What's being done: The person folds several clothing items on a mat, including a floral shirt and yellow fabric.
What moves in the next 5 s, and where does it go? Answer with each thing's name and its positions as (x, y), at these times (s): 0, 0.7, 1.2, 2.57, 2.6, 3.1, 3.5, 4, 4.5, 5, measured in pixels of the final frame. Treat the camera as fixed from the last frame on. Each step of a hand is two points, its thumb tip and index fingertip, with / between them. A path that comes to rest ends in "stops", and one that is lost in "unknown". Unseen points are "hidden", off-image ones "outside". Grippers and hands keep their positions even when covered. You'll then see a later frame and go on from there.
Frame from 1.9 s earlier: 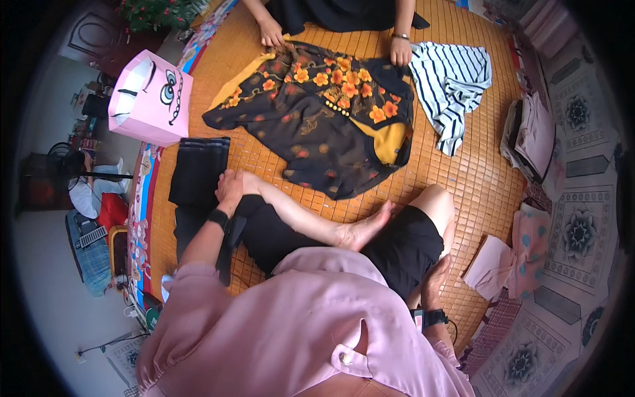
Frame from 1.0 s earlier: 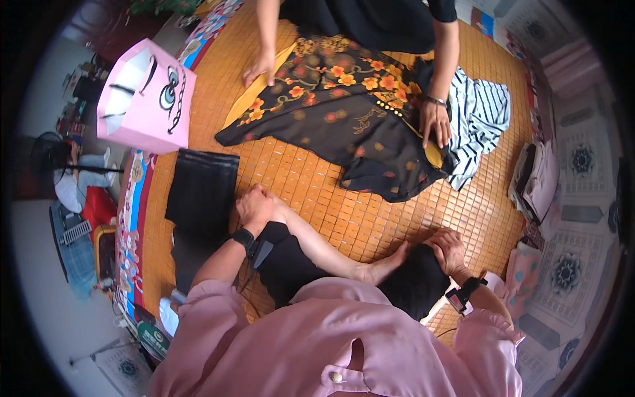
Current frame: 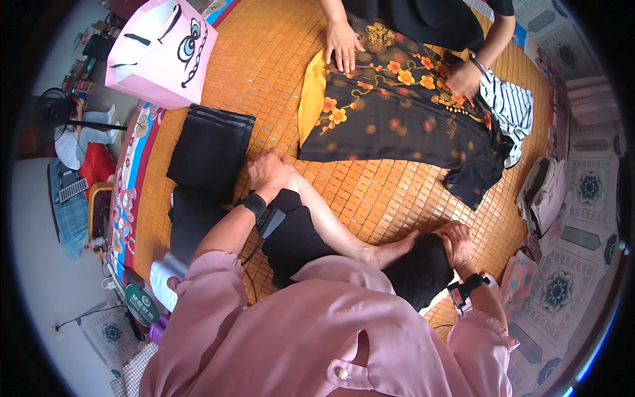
black floral shirt with yellow lining: (399, 109) (399, 109) (399, 109) (397, 104) (397, 103) (418, 99) (404, 98) (408, 102) (402, 99) (408, 97)
left hand: (284, 157)/(277, 160) (283, 158)/(275, 159) (283, 158)/(275, 156) (317, 114)/(313, 114) (320, 111)/(316, 111) (374, 120)/(373, 118) (332, 98)/(335, 91) (371, 130)/(376, 125) (345, 107)/(344, 101) (329, 97)/(333, 99)
right hand: (444, 238)/(444, 233) (444, 239)/(445, 233) (442, 236)/(439, 231) (447, 239)/(448, 234) (447, 239)/(448, 234) (447, 243)/(448, 237) (444, 244)/(444, 237) (423, 165)/(424, 165) (402, 107)/(399, 110) (407, 119)/(407, 118)

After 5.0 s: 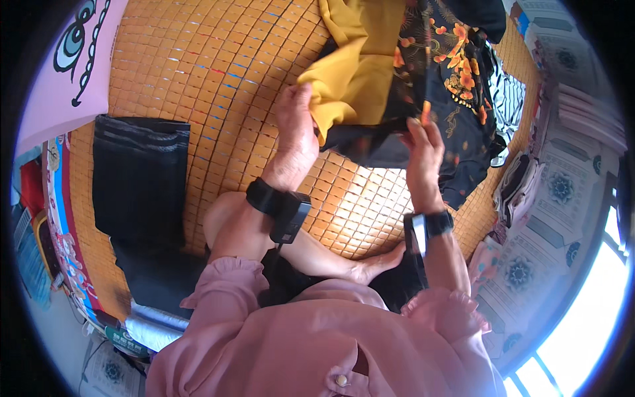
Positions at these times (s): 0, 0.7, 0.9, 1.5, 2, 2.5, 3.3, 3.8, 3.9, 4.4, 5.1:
black floral shirt with yellow lining: (412, 84) (441, 94) (433, 103) (413, 114) (413, 112) (415, 105) (427, 97) (428, 89) (440, 95) (446, 111) (427, 164)
left hand: (307, 84)/(313, 86) (276, 72)/(295, 65) (256, 66)/(275, 60) (252, 72)/(274, 63) (249, 69)/(274, 59) (253, 66)/(280, 55) (370, 142)/(372, 120) (368, 171)/(373, 159) (375, 169)/(381, 156) (375, 141)/(376, 132) (406, 90)/(412, 88)
right hand: (413, 122)/(413, 120) (540, 194)/(540, 182) (505, 194)/(508, 189) (389, 159)/(400, 141) (381, 159)/(387, 151) (414, 151)/(413, 146) (405, 152)/(415, 138) (437, 93)/(440, 93) (471, 112)/(466, 107) (449, 139)/(431, 127) (462, 190)/(459, 183)

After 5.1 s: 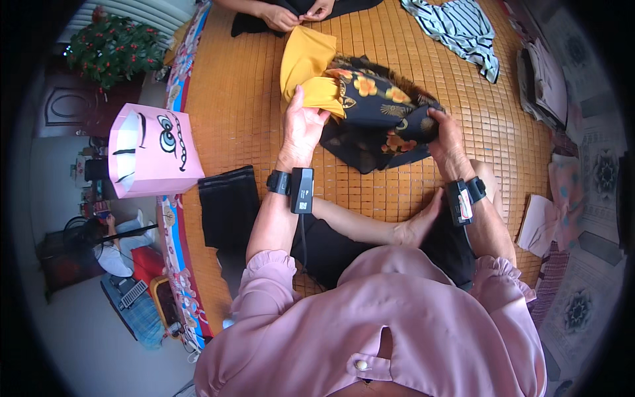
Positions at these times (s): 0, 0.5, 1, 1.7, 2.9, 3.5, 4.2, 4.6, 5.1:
black floral shirt with yellow lining: (362, 107) (356, 119) (355, 119) (363, 122) (363, 122) (363, 121) (364, 111) (347, 124) (345, 134)
left hand: (298, 85)/(316, 80) (295, 96)/(317, 90) (302, 127)/(312, 118) (306, 132)/(322, 124) (318, 122)/(340, 114) (316, 126)/(336, 116) (354, 135)/(357, 127) (358, 138)/(364, 128) (321, 150)/(328, 141)
right hand: (431, 108)/(427, 105) (424, 139)/(422, 132) (418, 128)/(421, 121) (395, 127)/(388, 124) (400, 114)/(385, 108) (398, 117)/(383, 111) (352, 141)/(347, 130) (387, 120)/(392, 109) (383, 124)/(389, 122)

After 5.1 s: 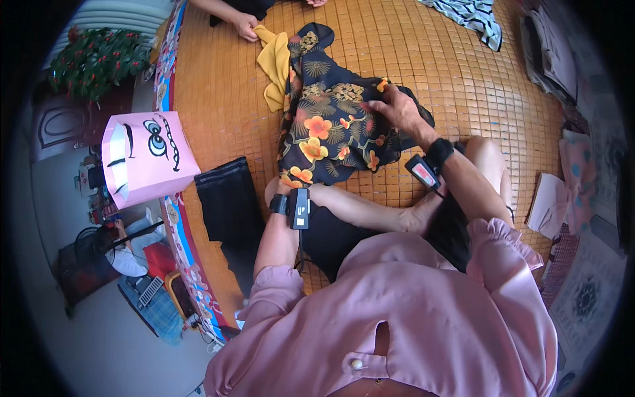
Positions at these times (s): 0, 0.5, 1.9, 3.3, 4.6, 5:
black floral shirt with yellow lining: (335, 117) (318, 134) (311, 144) (316, 137) (378, 80) (376, 79)
left hand: (308, 139)/(316, 127) (315, 112)/(325, 102) (289, 94)/(299, 86) (278, 106)/(287, 98) (312, 110)/(319, 112) (324, 147)/(319, 147)
right hand: (378, 101)/(384, 98) (278, 252)/(266, 244) (291, 72)/(285, 66) (372, 52)/(367, 63) (510, 84)/(512, 79) (441, 140)/(444, 133)

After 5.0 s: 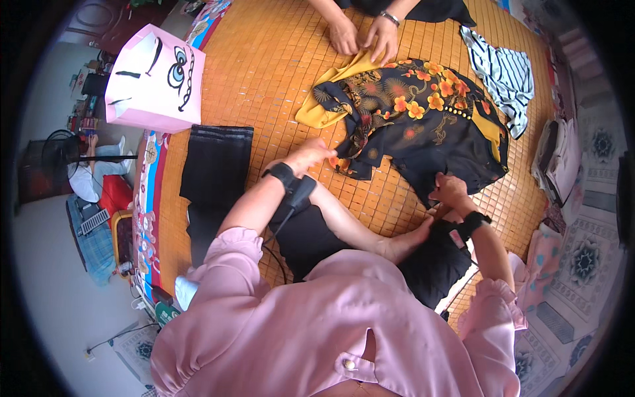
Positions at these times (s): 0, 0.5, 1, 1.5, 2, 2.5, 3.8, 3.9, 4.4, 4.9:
black floral shirt with yellow lining: (417, 117) (420, 91) (410, 75) (410, 75) (410, 75) (410, 75) (410, 75) (410, 75) (418, 65) (398, 67)
left hand: (332, 153)/(326, 150) (303, 117)/(303, 118) (289, 163)/(284, 161) (290, 160)/(286, 160) (289, 159)/(286, 161) (289, 159)/(286, 160) (294, 160)/(289, 160) (295, 159)/(291, 159) (359, 134)/(345, 127) (280, 113)/(279, 116)
right hand: (435, 191)/(440, 186) (451, 194)/(453, 191) (443, 200)/(447, 193) (461, 212)/(464, 207) (462, 212)/(465, 208) (463, 212)/(465, 208) (461, 212)/(463, 208) (461, 211)/(463, 208) (445, 143)/(449, 128) (436, 137)/(436, 133)

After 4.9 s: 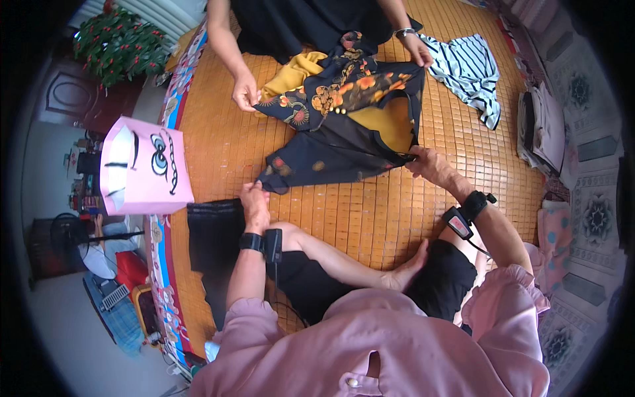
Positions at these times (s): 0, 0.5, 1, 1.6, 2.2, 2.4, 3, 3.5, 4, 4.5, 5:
black floral shirt with yellow lining: (342, 117) (382, 143) (407, 142) (368, 124) (353, 146) (362, 152) (389, 144) (316, 141) (335, 122) (338, 123) (321, 126)
left hand: (259, 181)/(259, 183) (373, 240)/(369, 238) (413, 245)/(412, 249) (354, 146)/(352, 145) (294, 181)/(301, 186) (311, 206)/(313, 212) (301, 182)/(295, 187) (331, 168)/(335, 170) (342, 150)/(344, 148) (317, 130)/(320, 129) (314, 148)/(313, 151)
right hand: (409, 161)/(409, 157) (482, 153)/(485, 156) (460, 163)/(461, 162) (453, 188)/(453, 185) (467, 182)/(469, 179) (483, 167)/(483, 166) (402, 205)/(408, 196) (398, 185)/(399, 183) (419, 129)/(415, 134) (408, 161)/(412, 153) (405, 197)/(404, 195)

